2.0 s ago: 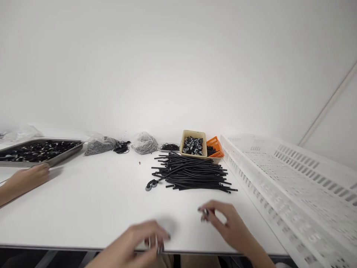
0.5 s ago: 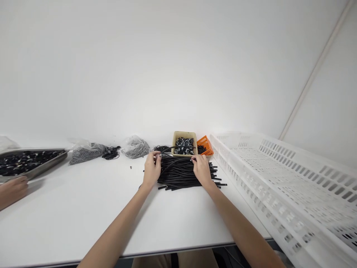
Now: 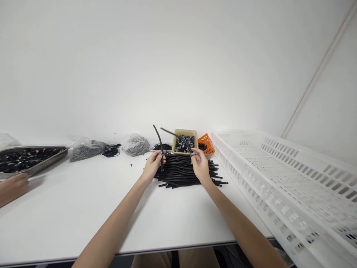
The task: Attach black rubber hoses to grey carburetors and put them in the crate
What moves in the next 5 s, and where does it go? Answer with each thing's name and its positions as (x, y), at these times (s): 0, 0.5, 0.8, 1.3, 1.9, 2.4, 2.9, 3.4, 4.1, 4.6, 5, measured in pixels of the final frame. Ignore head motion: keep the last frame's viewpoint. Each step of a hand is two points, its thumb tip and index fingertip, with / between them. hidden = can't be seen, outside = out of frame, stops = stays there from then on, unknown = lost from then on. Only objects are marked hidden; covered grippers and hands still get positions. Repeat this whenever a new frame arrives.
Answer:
long black rubber hose: (161, 145) (169, 153) (172, 154) (175, 149) (172, 153) (172, 155) (171, 155) (178, 160) (181, 164) (178, 162) (175, 161)
long black rubber hose: (179, 137) (183, 153) (185, 152) (181, 154) (177, 155) (175, 152) (175, 155) (178, 158) stops
left hand: (165, 153)/(166, 151) (169, 157)/(168, 156) (172, 160)/(170, 159) (171, 157)/(172, 156) (172, 161)/(168, 148) (170, 161)/(170, 149) (170, 158)/(170, 153) (175, 162)/(174, 159) (178, 165)/(177, 161) (178, 164)/(175, 160) (176, 163)/(174, 160)
right hand: (192, 156)/(192, 149) (190, 157)/(190, 152) (194, 154)/(195, 150) (190, 159)/(191, 157) (185, 165)/(186, 158) (185, 165)/(185, 159) (183, 167)/(182, 161) (182, 164)/(179, 161) (182, 161)/(183, 162) (184, 162)/(185, 159) (184, 166)/(184, 159)

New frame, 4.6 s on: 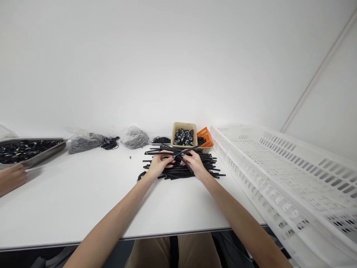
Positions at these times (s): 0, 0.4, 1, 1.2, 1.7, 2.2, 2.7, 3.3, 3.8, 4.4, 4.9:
long black rubber hose: (176, 155) (173, 154) (171, 153) (173, 153) (174, 155) (177, 162) (185, 166) (180, 167) (178, 170) (176, 170) (174, 163)
long black rubber hose: (179, 153) (178, 152) (178, 153) (179, 154) (182, 151) (186, 152) (189, 151) (190, 149) (191, 148) (189, 146) (187, 146)
left hand: (176, 156)/(173, 153) (174, 156)/(172, 153) (172, 154)/(172, 152) (171, 153)/(170, 151) (175, 154)/(173, 154) (177, 160)/(178, 162) (180, 164)/(185, 163) (182, 162)/(179, 167) (182, 165)/(179, 158) (180, 164)/(176, 166) (178, 159)/(176, 160)
right hand: (182, 155)/(183, 152) (182, 158)/(182, 152) (182, 155)/(182, 154) (180, 158)/(178, 154) (179, 160)/(182, 160) (185, 153)/(189, 156) (187, 150)/(193, 153) (186, 151)/(193, 153) (186, 150)/(193, 154) (186, 151)/(184, 149) (190, 149)/(187, 144)

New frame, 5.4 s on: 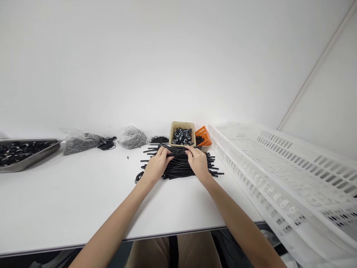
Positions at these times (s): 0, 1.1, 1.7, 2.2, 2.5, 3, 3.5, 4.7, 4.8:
left hand: (172, 156)/(170, 156) (166, 154)/(166, 154) (165, 153)/(170, 151) (164, 154)/(169, 151) (161, 153)/(166, 151) (158, 150)/(162, 148) (156, 150)/(161, 148) (159, 153)/(164, 152) (161, 152)/(165, 151)
right hand: (187, 150)/(184, 147) (180, 155)/(184, 153) (186, 153)/(183, 150) (189, 153)/(184, 149) (186, 153)/(183, 148) (183, 162)/(176, 152) (176, 163)/(175, 152) (188, 149)/(190, 149) (188, 149)/(191, 149)

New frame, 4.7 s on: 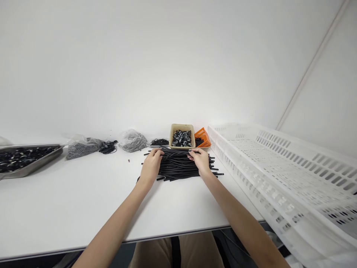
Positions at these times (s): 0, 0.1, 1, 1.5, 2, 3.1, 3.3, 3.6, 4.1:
long black rubber hose: (175, 150) (175, 150) (175, 150) (174, 150) (173, 149) (172, 151) (172, 151) (170, 151) (167, 148)
long black rubber hose: (177, 149) (177, 149) (177, 149) (176, 149) (176, 148) (175, 150) (174, 150) (172, 151) (170, 147)
left hand: (160, 156)/(164, 155) (162, 154)/(165, 153) (161, 155)/(157, 151) (164, 157)/(165, 157) (163, 157)/(165, 157) (157, 155)/(153, 156) (154, 156)/(152, 157) (150, 157)/(150, 156) (154, 152)/(154, 152)

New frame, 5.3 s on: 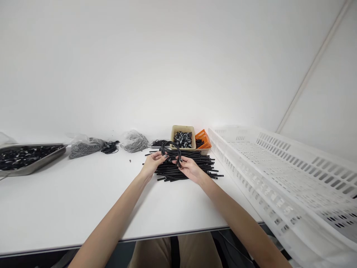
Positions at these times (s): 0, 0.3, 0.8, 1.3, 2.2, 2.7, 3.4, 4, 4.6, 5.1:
long black rubber hose: (171, 144) (172, 145) (174, 146) (174, 146) (174, 143) (175, 144) (170, 148) (168, 148) (173, 150) (176, 151)
long black rubber hose: (172, 144) (173, 144) (175, 145) (175, 145) (175, 143) (176, 143) (171, 148) (170, 147) (174, 149) (177, 150)
left hand: (168, 155)/(168, 154) (171, 157)/(168, 157) (172, 158)/(171, 157) (172, 157)/(170, 158) (173, 159)/(172, 156) (175, 160)/(173, 156) (177, 163)/(173, 155) (172, 158)/(167, 153) (158, 150)/(156, 149) (158, 151)/(155, 149)
right hand: (179, 162)/(176, 158) (178, 161)/(178, 156) (179, 159)/(179, 157) (179, 159)/(180, 157) (177, 160)/(178, 157) (176, 162)/(178, 157) (178, 160)/(179, 157) (178, 160)/(177, 158) (192, 152)/(193, 149) (195, 150)/(197, 150)

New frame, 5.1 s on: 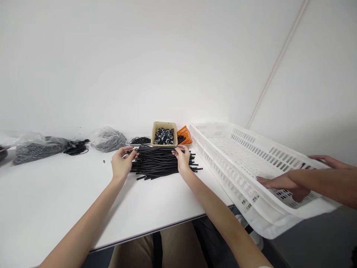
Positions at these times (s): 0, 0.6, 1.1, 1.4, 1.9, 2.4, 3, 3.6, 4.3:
grey carburetor: hidden hidden hidden hidden hidden outside outside (74, 179) (142, 196)
left hand: (137, 150)/(134, 148) (134, 152)/(132, 147) (146, 164)/(147, 159) (141, 161)/(145, 160) (140, 161)/(142, 158) (135, 156)/(141, 151) (133, 186)/(135, 181) (73, 192)/(67, 199) (148, 190)/(142, 193)
right hand: (176, 147)/(179, 146) (182, 150)/(183, 145) (172, 155)/(169, 151) (170, 154)/(165, 151) (170, 153)/(168, 150) (171, 153)/(169, 150) (155, 163)/(152, 163) (145, 175)/(142, 176) (134, 177)/(129, 173)

